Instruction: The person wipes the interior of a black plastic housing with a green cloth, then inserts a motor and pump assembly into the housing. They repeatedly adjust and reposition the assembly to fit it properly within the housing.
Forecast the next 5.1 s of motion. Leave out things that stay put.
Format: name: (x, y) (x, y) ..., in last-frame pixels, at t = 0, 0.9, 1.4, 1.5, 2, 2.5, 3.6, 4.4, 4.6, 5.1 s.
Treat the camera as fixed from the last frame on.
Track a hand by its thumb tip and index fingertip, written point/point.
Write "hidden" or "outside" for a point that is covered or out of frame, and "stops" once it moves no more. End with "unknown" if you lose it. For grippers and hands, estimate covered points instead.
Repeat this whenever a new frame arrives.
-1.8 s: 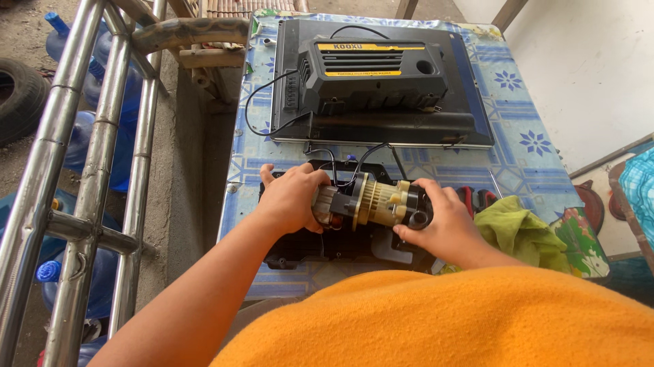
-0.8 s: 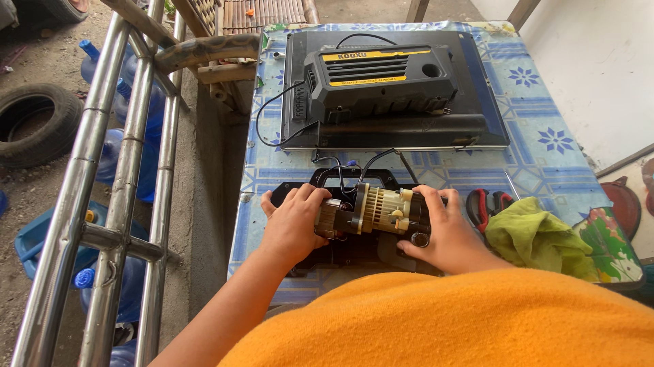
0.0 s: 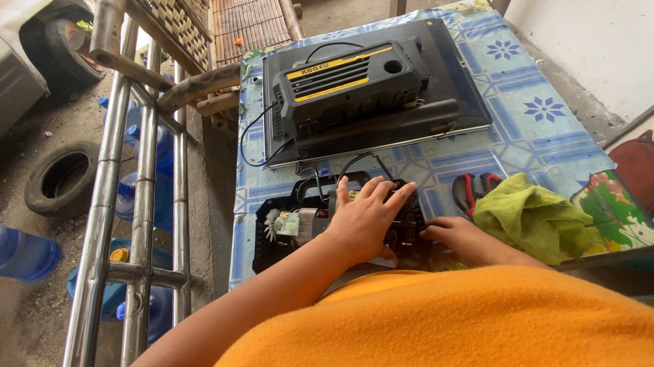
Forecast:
motor and pump assembly: (339, 219) (374, 192) (361, 187) (351, 183) (332, 189) (329, 195) (328, 199) (331, 190) (340, 204) (365, 226)
open black plastic housing half: (332, 226) (412, 210) (419, 203) (426, 198) (440, 182) (441, 190) (450, 205) (411, 205) (405, 207) (391, 211)
left hand: (392, 267)/(412, 183) (353, 146)/(351, 113) (324, 117)/(337, 101) (296, 117)/(308, 109) (264, 144)/(277, 136) (255, 167)/(271, 142) (249, 171)/(251, 140) (235, 197)/(258, 167) (255, 215)/(281, 185) (277, 216)/(293, 244)
right hand: (427, 233)/(420, 234) (444, 157)/(442, 141) (438, 131)/(435, 120) (446, 128)/(441, 114) (452, 131)/(457, 99) (452, 153)/(466, 117) (489, 180)/(499, 143) (496, 206)/(500, 163) (477, 203)/(479, 167) (473, 199)/(462, 202)

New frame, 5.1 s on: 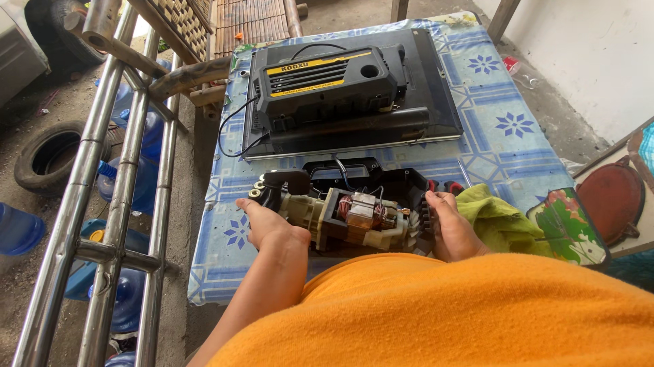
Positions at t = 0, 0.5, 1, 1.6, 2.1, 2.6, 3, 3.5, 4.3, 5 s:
motor and pump assembly: (327, 217) (332, 219) (338, 225) (346, 225) (331, 221) (339, 222) (341, 221) (334, 215) (324, 217) (319, 223)
open black plastic housing half: (358, 204) (346, 205) (337, 224) stops
left hand: (235, 203)/(258, 232) (249, 192)/(259, 228) (271, 188)/(256, 231) (253, 182)/(262, 190) (293, 176)/(291, 196) (292, 203)/(286, 191) (294, 214)/(293, 199) (284, 215)/(285, 209) (273, 219)/(279, 214) (266, 210)/(268, 200)
right hand: (432, 193)/(424, 197) (392, 209)/(404, 178) (365, 260)/(355, 204) (358, 258)/(354, 199) (340, 245)/(325, 196) (349, 251)/(334, 196) (348, 246)/(334, 197) (347, 230)/(321, 185) (337, 231)/(308, 190) (327, 250)/(312, 197)

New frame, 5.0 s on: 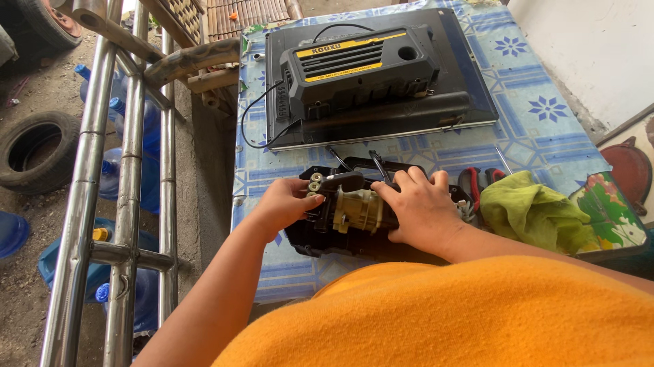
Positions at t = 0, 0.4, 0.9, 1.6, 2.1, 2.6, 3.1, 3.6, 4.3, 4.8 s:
motor and pump assembly: (380, 211) (384, 211) (371, 207) (375, 206) (374, 209) (388, 188) (444, 156) (420, 185) (409, 191) (406, 189)
open black plastic housing half: (376, 216) (375, 216) (377, 220) (378, 216) (377, 219) (382, 220) (379, 217) (396, 219) (402, 224) (402, 224)
left hand: (322, 199)/(318, 188) (305, 182)/(302, 180) (301, 215)/(290, 192) (313, 229)/(298, 214) (302, 236)/(299, 212) (298, 241)/(294, 220) (298, 236)/(293, 214) (321, 248)/(311, 220) (367, 250)/(336, 186) (366, 235)/(355, 209)
right hand: (392, 239)/(373, 183) (387, 245)/(375, 172) (353, 230)/(349, 138) (371, 244)/(378, 196) (370, 239)/(373, 199) (385, 221)/(368, 173) (494, 144)/(432, 135) (441, 175)/(412, 163) (434, 179)/(407, 176) (429, 190)/(408, 181)

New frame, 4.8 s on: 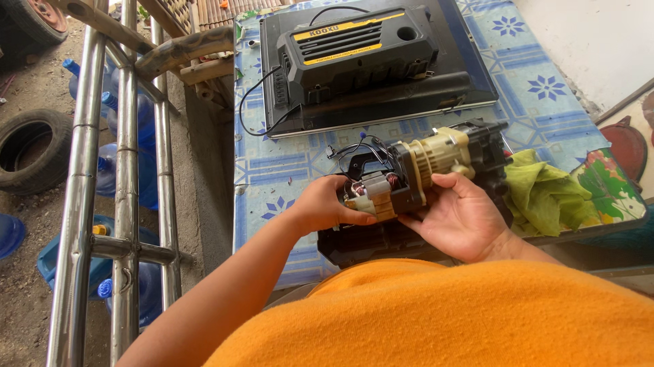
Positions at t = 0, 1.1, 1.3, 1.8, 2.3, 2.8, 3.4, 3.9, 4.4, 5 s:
motor and pump assembly: (411, 175) (389, 133) (398, 139) (430, 176) (424, 201) (414, 205) (413, 206) (407, 207) (403, 199) (411, 203)
left hand: (371, 223)/(358, 198) (359, 201)/(358, 181) (363, 202)/(355, 174) (368, 208)/(367, 159) (352, 200)/(372, 174) (365, 246)/(341, 194) (351, 235)/(346, 202) (346, 236)/(343, 202) (350, 235)/(338, 205) (355, 243)/(330, 198)
right hand: (435, 175)/(412, 167) (488, 144)/(467, 155) (524, 93)/(481, 130) (498, 123)/(474, 140) (474, 180)/(472, 169) (466, 185)/(466, 170) (467, 204)/(471, 190) (467, 207)/(466, 192) (457, 185)/(456, 170) (509, 163)/(501, 142)

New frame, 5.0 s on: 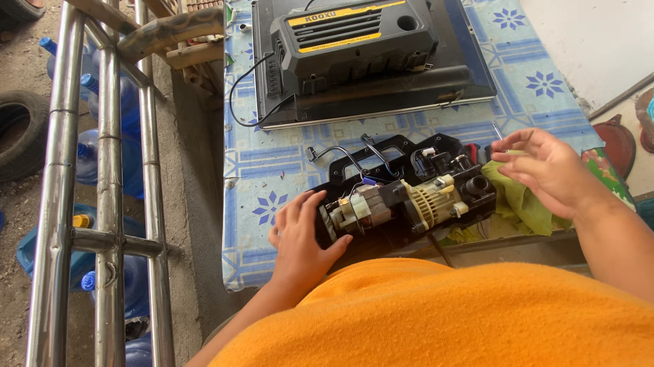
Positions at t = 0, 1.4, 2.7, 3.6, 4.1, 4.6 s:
motor and pump assembly: (405, 204) (375, 197) (383, 203) stops
open black plastic housing half: (401, 206) (370, 194) (374, 214) stops
left hand: (347, 244)/(322, 196) (310, 197)/(287, 210) (311, 178)/(260, 173) (319, 179)/(286, 169) (326, 238)/(310, 180) (319, 229)/(316, 190)
right hand: (505, 164)/(498, 142) (443, 151)/(433, 160) (436, 142)/(439, 134) (427, 124)/(430, 132) (462, 229)/(436, 164) (442, 235)/(429, 169)

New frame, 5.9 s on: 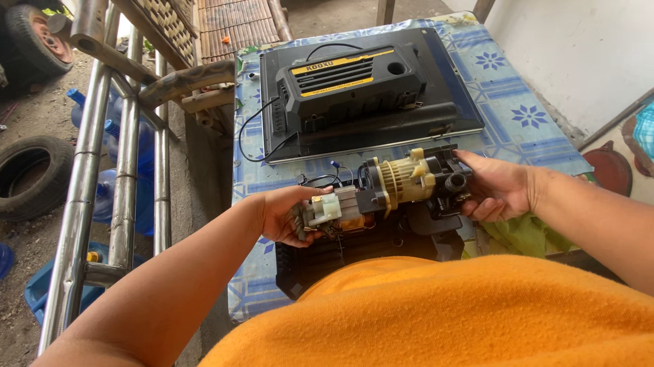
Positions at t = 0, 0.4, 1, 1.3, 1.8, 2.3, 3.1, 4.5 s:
motor and pump assembly: (378, 191) (376, 192) (358, 219) (360, 236) (350, 225) (355, 160) (335, 215) (329, 231)
left hand: (331, 185)/(329, 224) (317, 188)/(329, 221) (304, 216)/(308, 247) (312, 236)/(313, 264) (300, 223)/(304, 255) (299, 158)/(316, 193) (277, 219)/(294, 250) (287, 235)/(269, 225)
right hand: (454, 151)/(446, 200) (458, 153)/(463, 207) (425, 184)/(404, 206) (417, 202)/(404, 217) (397, 178)/(398, 204) (394, 121)/(401, 143) (391, 173)/(388, 193) (380, 195)/(377, 211)

